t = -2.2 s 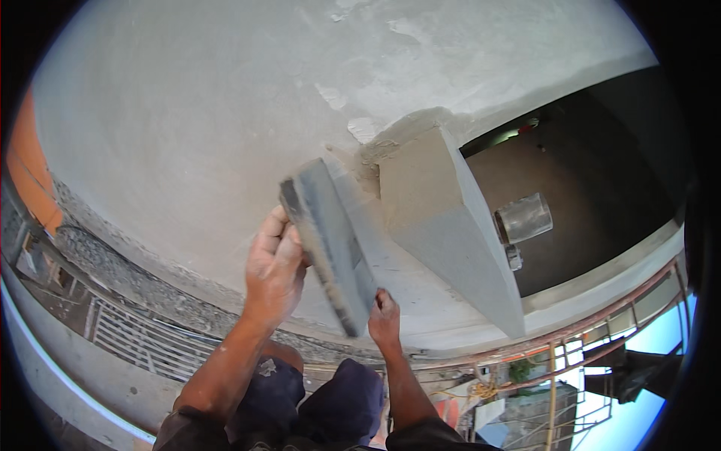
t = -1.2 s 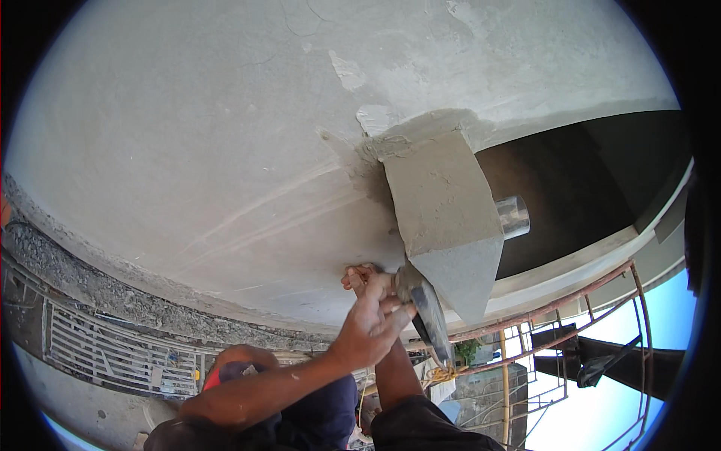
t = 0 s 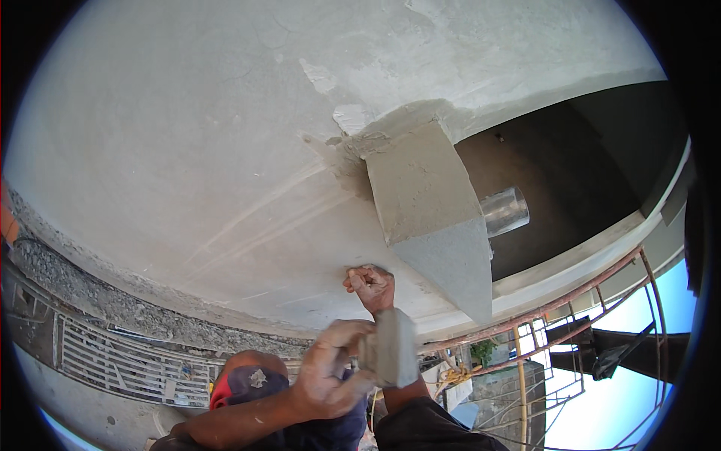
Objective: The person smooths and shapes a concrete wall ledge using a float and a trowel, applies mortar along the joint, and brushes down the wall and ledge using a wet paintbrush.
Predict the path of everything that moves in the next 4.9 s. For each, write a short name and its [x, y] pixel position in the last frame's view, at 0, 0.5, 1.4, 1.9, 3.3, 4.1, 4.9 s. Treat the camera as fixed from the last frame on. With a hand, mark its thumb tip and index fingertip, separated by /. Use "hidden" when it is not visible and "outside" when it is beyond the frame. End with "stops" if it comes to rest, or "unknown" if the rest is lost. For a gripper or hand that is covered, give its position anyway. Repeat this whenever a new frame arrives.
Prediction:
dark rectangular plastering float: [391, 347] [308, 260] [338, 176] [174, 161] hidden hidden [232, 326]
wide paintbrush with pale bristles: hidden hidden hidden hidden [405, 397] [429, 405] [382, 394]
left hand: [375, 375]/[364, 325] [332, 169]/[318, 192] [365, 128]/[349, 101] [121, 146]/[135, 118] [224, 276]/[203, 276] [163, 264]/[143, 266] [247, 323]/[244, 308]
right hand: [349, 275]/[348, 276] [346, 274]/[346, 272] [340, 271]/[343, 270] [335, 275]/[336, 269] [408, 395]/[405, 396] [425, 414]/[426, 413] [377, 441]/[388, 440]

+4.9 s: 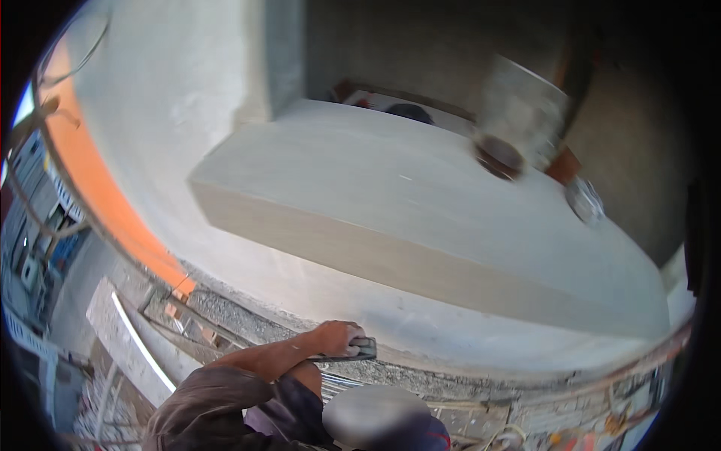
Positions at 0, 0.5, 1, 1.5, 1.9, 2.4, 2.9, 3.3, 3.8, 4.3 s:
dark rectangular plastering float: [351, 351] [312, 341] [280, 353] [281, 354] [276, 355] [280, 356] [275, 357] [279, 360] stops
wide paintbrush with pale bristles: outside [319, 358] [244, 153] [271, 176] [261, 273] [277, 164] [257, 279] [268, 174] [292, 223] [429, 282]
left hand: [366, 350]/[370, 337] [322, 336]/[320, 324] [281, 342]/[282, 333] [284, 343]/[284, 333] [281, 345]/[281, 336] [279, 348]/[279, 340] [276, 347]/[276, 339] [278, 348]/[277, 340] [284, 350]/[285, 342] [282, 353]/[282, 346]
right hand: outside [335, 393]/[339, 375] [215, 211]/[227, 203] [250, 227]/[245, 230] [254, 304]/[251, 313] [253, 216]/[252, 228] [251, 311]/[252, 316] [252, 232]/[251, 249] [282, 272]/[299, 269] [402, 321]/[406, 323]

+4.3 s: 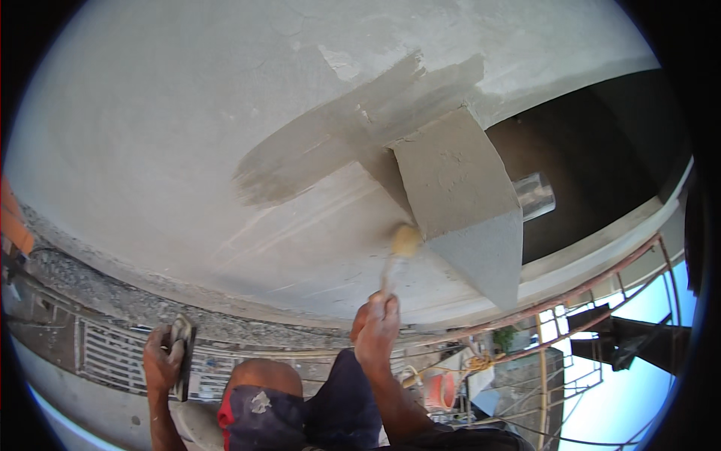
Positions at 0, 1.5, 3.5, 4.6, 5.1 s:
dark rectangular plastering float: [182, 355] [219, 334] [221, 336] stops
wide paintbrush with pale bristles: [395, 262] [470, 131] hidden [589, 156] [522, 156]
left hand: [178, 344]/[171, 333] [213, 327]/[210, 315] [217, 328]/[215, 318] stops
right hand: [371, 294]/[369, 295] [573, 152]/[558, 83] unknown

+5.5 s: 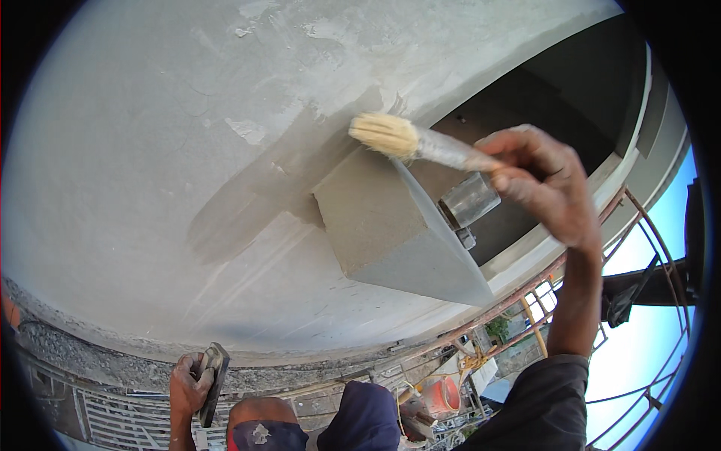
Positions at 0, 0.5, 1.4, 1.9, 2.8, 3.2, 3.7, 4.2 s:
wide paintbrush with pale bristles: [428, 144] [506, 180] [421, 136] [490, 245] [568, 307] [331, 348] [321, 223] [365, 290]
left hand: [206, 371]/[201, 362] [204, 374]/[199, 364] [215, 372]/[210, 362] [214, 372]/[209, 361] [219, 370]/[216, 360] [217, 369]/[213, 358] [218, 378]/[213, 369] [218, 378]/[214, 370]
right hand: [494, 186]/[487, 152] [535, 225]/[522, 200] [525, 150]/[526, 121] [589, 301]/[597, 228] [632, 368]/[667, 296] [372, 392]/[372, 353] [324, 283]/[324, 266] [365, 325]/[360, 311]

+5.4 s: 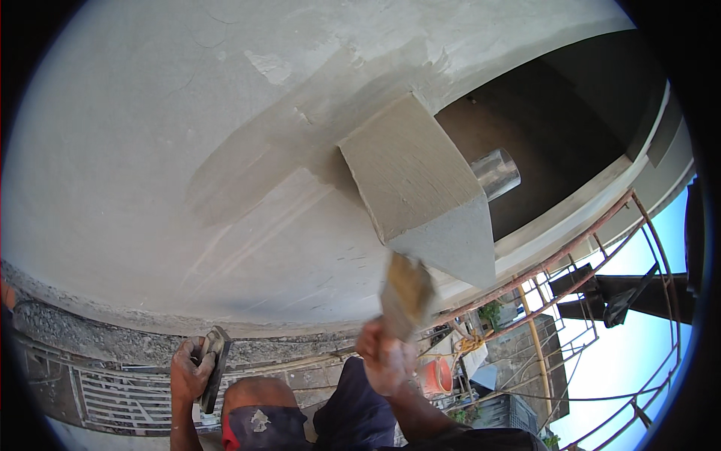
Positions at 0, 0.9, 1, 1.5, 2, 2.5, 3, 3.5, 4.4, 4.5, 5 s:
dark rectangular plastering float: [214, 366] [212, 362] [216, 362] [205, 391] [194, 424] [196, 398] [199, 373] [197, 368] [204, 361] [198, 368] [199, 377]
wide paintbrush with pale bristles: [406, 299] [448, 290] [474, 309] [296, 236] [385, 185] [188, 429] [377, 282] [418, 327] [371, 308] [377, 252] [302, 326]
left hand: [211, 356]/[206, 347] [211, 349]/[205, 336] [212, 349]/[205, 336] [209, 367]/[197, 343] [188, 372]/[179, 356] [181, 367]/[165, 344] [193, 359]/[187, 348] [196, 352]/[187, 338] [201, 348]/[187, 331] [195, 355]/[182, 340] [201, 361]/[188, 334]
right hand: [390, 345]/[373, 325] [460, 326]/[440, 324] [459, 343]/[441, 338] [283, 373]/[244, 358] [331, 263]/[332, 252] outside/[202, 434] [415, 342]/[369, 354] [447, 355]/[409, 361] [426, 361]/[341, 387] [416, 330]/[329, 357] [320, 404]/[283, 400]

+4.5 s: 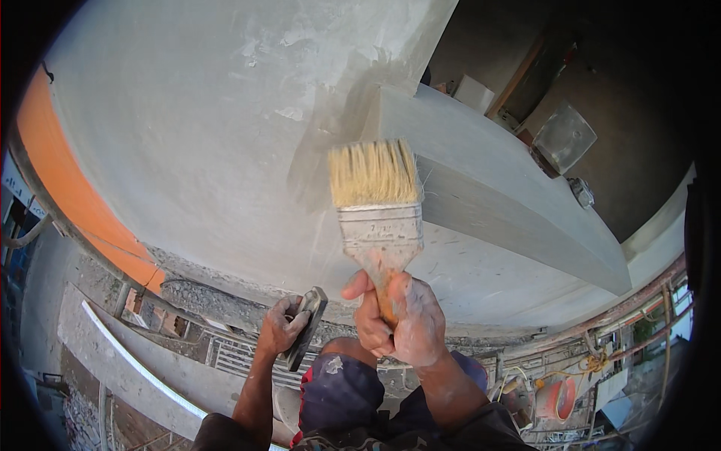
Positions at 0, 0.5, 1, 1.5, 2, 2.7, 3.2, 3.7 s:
dark rectangular plastering float: [306, 326] [300, 328] [315, 317] [302, 320] [300, 319] [286, 309] [279, 309] [280, 302]
wide paintbrush with pale bristles: [379, 214] [326, 265] [305, 286] [391, 251] [505, 314] [572, 300] [492, 288] [586, 332]
left hand: [306, 315]/[301, 304] [305, 315]/[302, 296] [284, 326]/[282, 315] [304, 306]/[303, 297] [301, 303]/[296, 293] [289, 293]/[288, 287] [286, 292]/[284, 283] [288, 281]/[287, 273]
right hand: [406, 282]/[348, 297] [320, 322]/[303, 315] [285, 326]/[275, 325] [419, 305]/[417, 293] [509, 348]/[493, 347] [566, 328]/[550, 329] [493, 321]/[489, 310] [573, 343]/[567, 343]

